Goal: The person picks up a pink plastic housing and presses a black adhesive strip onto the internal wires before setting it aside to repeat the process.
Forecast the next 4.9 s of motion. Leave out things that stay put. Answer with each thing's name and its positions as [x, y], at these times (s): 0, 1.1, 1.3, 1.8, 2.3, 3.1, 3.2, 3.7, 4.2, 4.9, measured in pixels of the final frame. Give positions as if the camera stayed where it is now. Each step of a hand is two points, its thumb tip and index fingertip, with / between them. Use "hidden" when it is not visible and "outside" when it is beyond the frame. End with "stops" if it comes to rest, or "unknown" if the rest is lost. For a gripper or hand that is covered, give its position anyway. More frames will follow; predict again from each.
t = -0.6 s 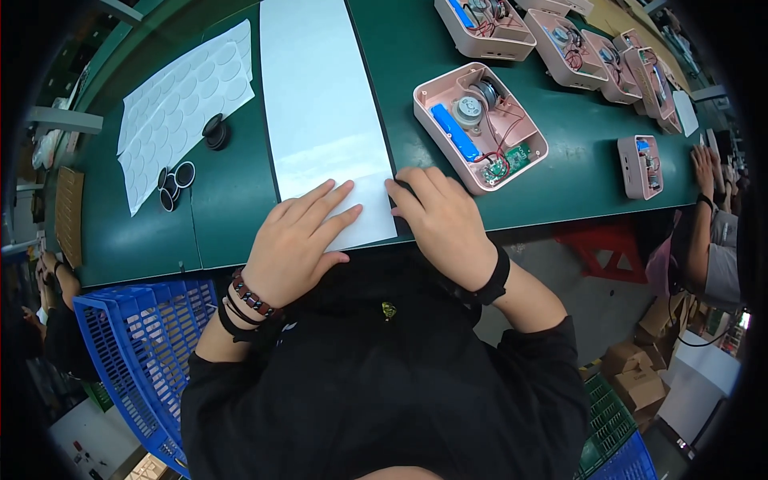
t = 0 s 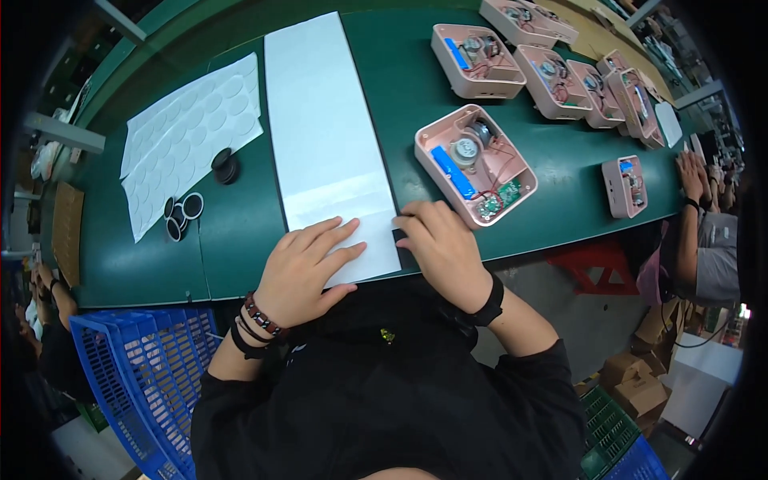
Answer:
pink plastic housing with electronics: [475, 166] [448, 166] [412, 167] [408, 162] [408, 167] [408, 164] [408, 166] [412, 164] stops
black adhesive strip: [400, 235] [522, 138] [499, 125] [425, 92] [449, 163] [438, 176] [437, 178] [431, 185] [433, 178] [434, 178]
left hand: [346, 288]/[359, 248] [356, 275]/[364, 235] [364, 246]/[372, 196] [424, 196]/[419, 168] [400, 197]/[404, 181] [404, 188]/[398, 183] [406, 189]/[400, 184] [405, 192]/[413, 176] [409, 189]/[414, 180] [412, 189]/[411, 184]
right hand: [407, 239]/[407, 230] [480, 187]/[512, 137] [471, 179]/[512, 107] [441, 193]/[412, 107] [449, 172]/[430, 111] [428, 184]/[410, 138] [435, 191]/[423, 161] [442, 191]/[445, 189] [431, 193]/[440, 174] [433, 194]/[438, 168]

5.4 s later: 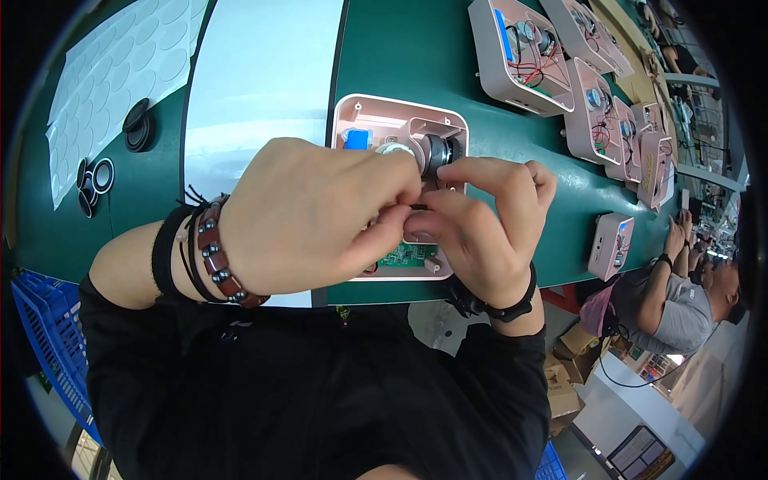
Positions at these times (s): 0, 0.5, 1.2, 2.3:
pink plastic housing with electronics: [400, 187] [404, 188] [402, 191] [593, 221]
black adhesive strip: [419, 208] [413, 214] [405, 222] hidden
left hand: [390, 210]/[393, 198] [387, 215]/[385, 209] [371, 225]/[373, 219] [272, 216]/[296, 129]
right hand: [414, 221]/[433, 201] [427, 220]/[431, 209] [409, 232]/[421, 220] [542, 258]/[562, 250]

